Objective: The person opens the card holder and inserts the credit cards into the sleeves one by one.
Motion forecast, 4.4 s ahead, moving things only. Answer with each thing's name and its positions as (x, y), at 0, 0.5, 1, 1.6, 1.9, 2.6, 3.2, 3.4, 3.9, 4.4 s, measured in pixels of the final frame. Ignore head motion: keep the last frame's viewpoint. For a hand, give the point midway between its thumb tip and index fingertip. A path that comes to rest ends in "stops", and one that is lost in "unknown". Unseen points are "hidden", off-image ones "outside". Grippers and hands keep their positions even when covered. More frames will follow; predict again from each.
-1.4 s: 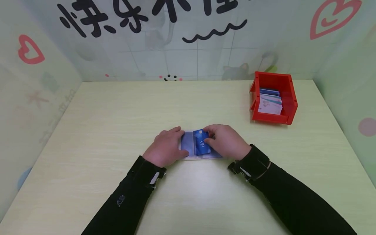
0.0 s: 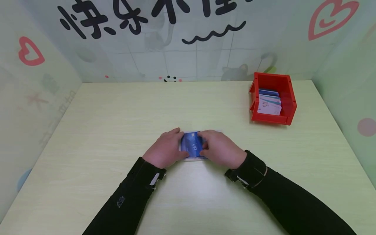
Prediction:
right hand: (195, 143) (194, 144) (193, 145) (193, 143) (193, 143) (210, 123) (250, 103) (255, 101) (259, 103) (257, 105)

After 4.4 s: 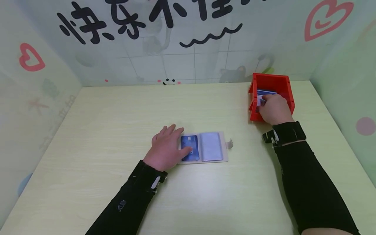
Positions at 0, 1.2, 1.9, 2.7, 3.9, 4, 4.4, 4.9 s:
pink floral card: (260, 104) (261, 106) (261, 105) (263, 106) (202, 139) (200, 139) (193, 143) (194, 147)
right hand: (256, 106) (255, 112) (256, 112) (258, 106) (203, 125) (204, 127) (211, 136) (212, 138)

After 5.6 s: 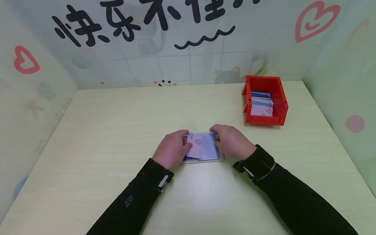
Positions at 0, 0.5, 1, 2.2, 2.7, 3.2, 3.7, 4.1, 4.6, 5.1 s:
pink floral card: (194, 146) (201, 145) (205, 146) (202, 142) (193, 142) (187, 145) stops
pink floral card: (262, 111) (262, 111) (262, 111) (262, 111) (262, 111) (262, 111) (262, 111) (262, 111) (262, 111) (254, 107)
left hand: (187, 137) (192, 140) (198, 145) (199, 142) (191, 136) (183, 138) (180, 140) stops
right hand: (208, 137) (208, 137) (208, 136) (209, 132) (208, 134) (208, 135) (208, 135) (225, 118) (252, 109) (251, 112)

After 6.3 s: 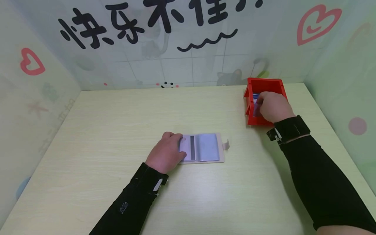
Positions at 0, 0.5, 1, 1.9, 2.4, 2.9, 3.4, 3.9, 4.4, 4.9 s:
pink floral card: (258, 108) (250, 108) (204, 142) (194, 148) (191, 149) (189, 150) (189, 151) stops
right hand: (254, 110) (247, 96) (202, 131) (194, 138) (193, 141) (191, 143) (192, 142) (243, 103) (253, 111) (254, 115)

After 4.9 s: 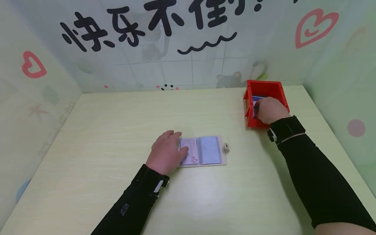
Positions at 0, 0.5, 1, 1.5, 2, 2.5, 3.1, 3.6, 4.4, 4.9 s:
pink floral card: (256, 111) (256, 111) (256, 110) (260, 108) (265, 103) (232, 113) (203, 137) (195, 141) (195, 149) (196, 149)
right hand: (254, 116) (254, 117) (255, 114) (255, 109) (260, 96) (232, 107) (205, 129) (208, 137) (212, 140) (213, 140)

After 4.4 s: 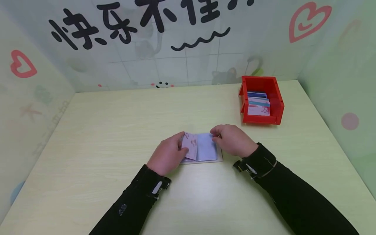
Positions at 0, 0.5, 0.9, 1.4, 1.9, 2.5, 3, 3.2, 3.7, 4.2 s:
pink floral card: (190, 146) (191, 146) (193, 147) (196, 146) (198, 146) (203, 147) stops
left hand: (183, 140) (185, 141) (187, 142) (190, 144) (193, 145) (197, 146) (198, 147) (198, 149) (198, 147) (180, 143)
right hand: (208, 137) (208, 137) (209, 137) (208, 137) (208, 137) (208, 136) (208, 135) (207, 136) (203, 145) (203, 146)

